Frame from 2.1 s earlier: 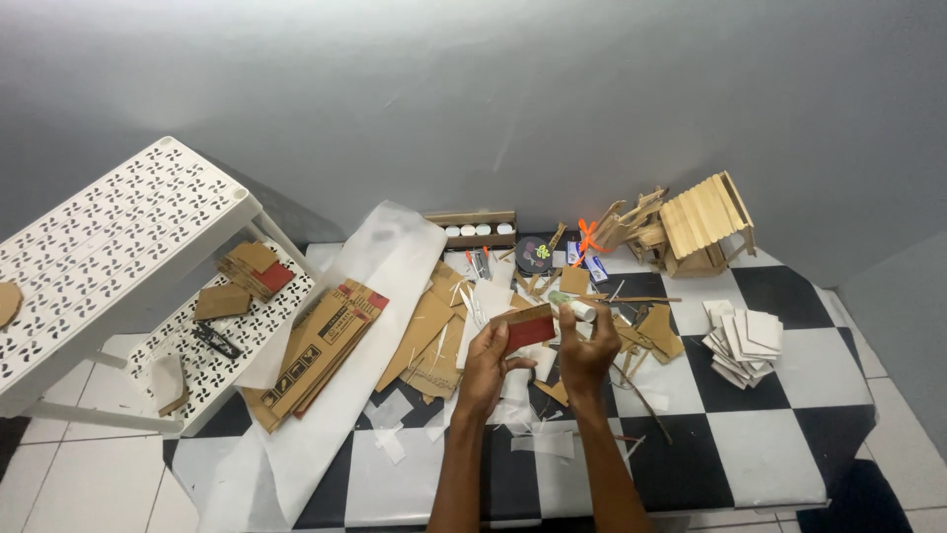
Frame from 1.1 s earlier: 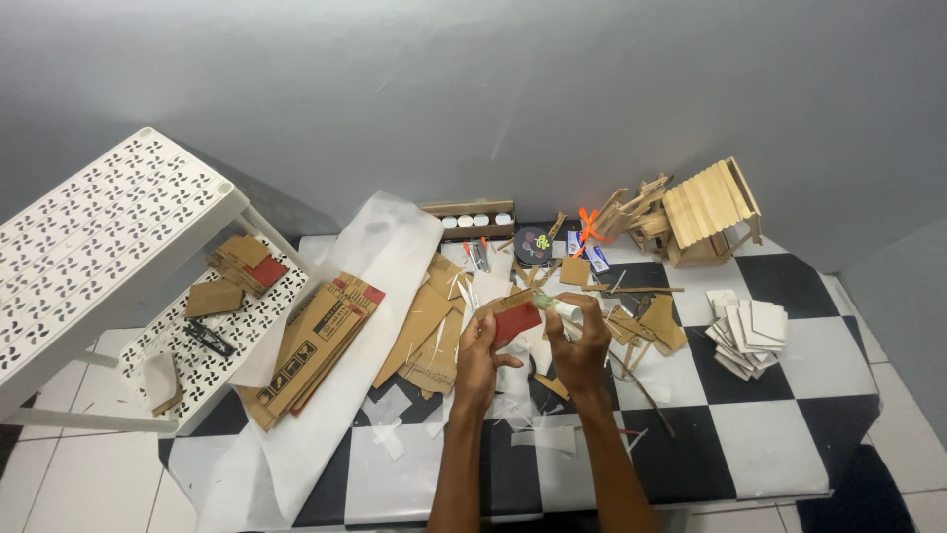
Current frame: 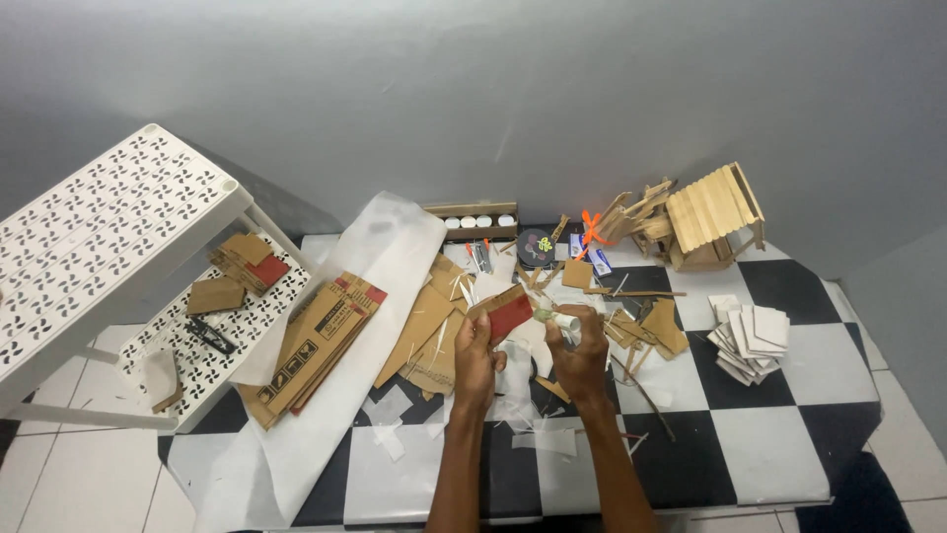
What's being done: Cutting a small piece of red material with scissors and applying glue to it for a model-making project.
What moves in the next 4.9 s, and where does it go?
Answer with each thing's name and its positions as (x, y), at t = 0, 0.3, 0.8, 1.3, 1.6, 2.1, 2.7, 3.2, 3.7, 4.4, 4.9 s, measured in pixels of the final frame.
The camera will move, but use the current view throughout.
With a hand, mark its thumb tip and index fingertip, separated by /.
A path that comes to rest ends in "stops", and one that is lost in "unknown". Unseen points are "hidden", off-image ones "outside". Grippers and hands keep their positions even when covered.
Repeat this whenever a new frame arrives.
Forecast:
red and brown cardboard piece: (503, 311) (518, 313) (523, 309) (529, 309) (533, 309) (535, 310) (537, 303) (533, 307) (530, 304) (520, 312) (522, 312)
small white glue bottle with green tip: (558, 320) (540, 328) (547, 330) (553, 336) (562, 333) (573, 320) (555, 330) (555, 331) (548, 325) (555, 301) (559, 297)
left hand: (483, 315)/(497, 310) (498, 312)/(516, 306) (514, 320)/(514, 303) (514, 317)/(517, 301) (514, 316)/(521, 301) (515, 316)/(525, 300) (518, 313)/(529, 296) (513, 315)/(523, 299) stops
right hand: (552, 318)/(559, 315) (537, 325)/(544, 322) (541, 330)/(549, 328) (544, 338)/(553, 333) (548, 337)/(558, 333) (564, 321)/(573, 320) (553, 326)/(564, 324) (550, 328)/(559, 328) (541, 322)/(547, 318) (545, 304)/(554, 300) (551, 301)/(561, 296)

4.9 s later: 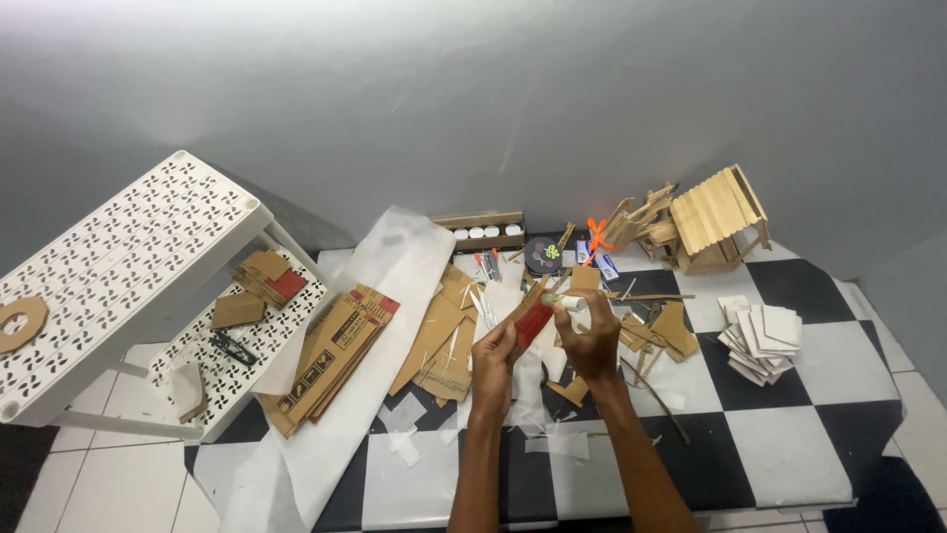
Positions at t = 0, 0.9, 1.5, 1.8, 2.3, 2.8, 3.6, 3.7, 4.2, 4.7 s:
red and brown cardboard piece: (530, 317) (509, 309) (506, 301) (511, 301) (518, 348) (513, 352) (503, 340) (504, 341) (508, 344) (501, 330)
small white glue bottle with green tip: (565, 302) (584, 319) (561, 327) (567, 321) (562, 316) (554, 312) (535, 330) (534, 330) (553, 314) (523, 334)
left hand: (515, 319)/(524, 308) (486, 317)/(500, 317) (503, 322)/(515, 319) (514, 321)/(527, 315) (470, 329)/(522, 339) (484, 332)/(516, 338) (482, 329)/(507, 320) (484, 330)/(507, 322) (483, 336)/(505, 329) (484, 327)/(501, 323)
right hand: (557, 306)/(567, 301) (578, 322)/(585, 317) (536, 333)/(547, 324) (535, 324)/(551, 316) (545, 339)/(544, 323) (539, 328)/(536, 313) (524, 334)/(534, 322) (522, 333)/(532, 321) (537, 315)/(548, 305) (512, 337)/(519, 326)

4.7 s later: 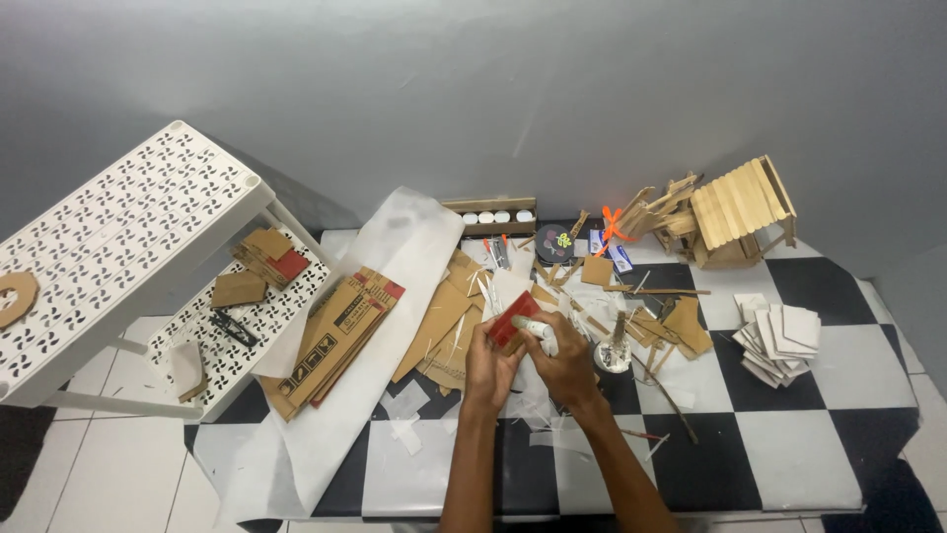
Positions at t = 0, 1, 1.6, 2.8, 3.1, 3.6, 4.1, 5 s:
small white glue bottle with green tip: (534, 327) (546, 324) (553, 317) (555, 337) (573, 316) (568, 324) (562, 325) (577, 313)
left hand: (493, 318)/(510, 314) (478, 314)/(497, 307) (491, 322)/(515, 309) (486, 314)/(507, 306) (485, 315)/(508, 308) (485, 313)/(508, 308) (484, 313)/(508, 305) (476, 306)/(506, 298)
right hand: (522, 330)/(531, 318) (533, 325)/(544, 315) (545, 321)/(557, 310) (541, 335)/(554, 325) (560, 319)/(573, 313) (555, 324)/(564, 317) (548, 325)/(560, 318) (566, 317)/(579, 310)

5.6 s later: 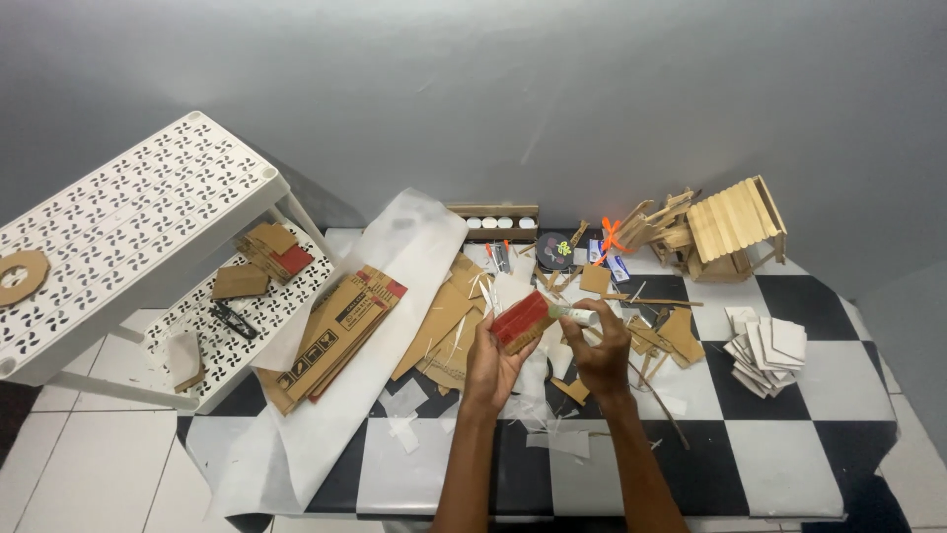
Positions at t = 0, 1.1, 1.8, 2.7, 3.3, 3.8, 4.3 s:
small white glue bottle with green tip: (574, 314) (548, 339) (575, 311) (555, 318) (541, 327) (566, 316) (543, 329)
right hand: (564, 316)/(575, 309) (536, 339)/(546, 328) (561, 312)/(572, 304) (542, 318)/(552, 311) (525, 328)/(535, 317) (551, 316)/(561, 308) (526, 332)/(534, 321)

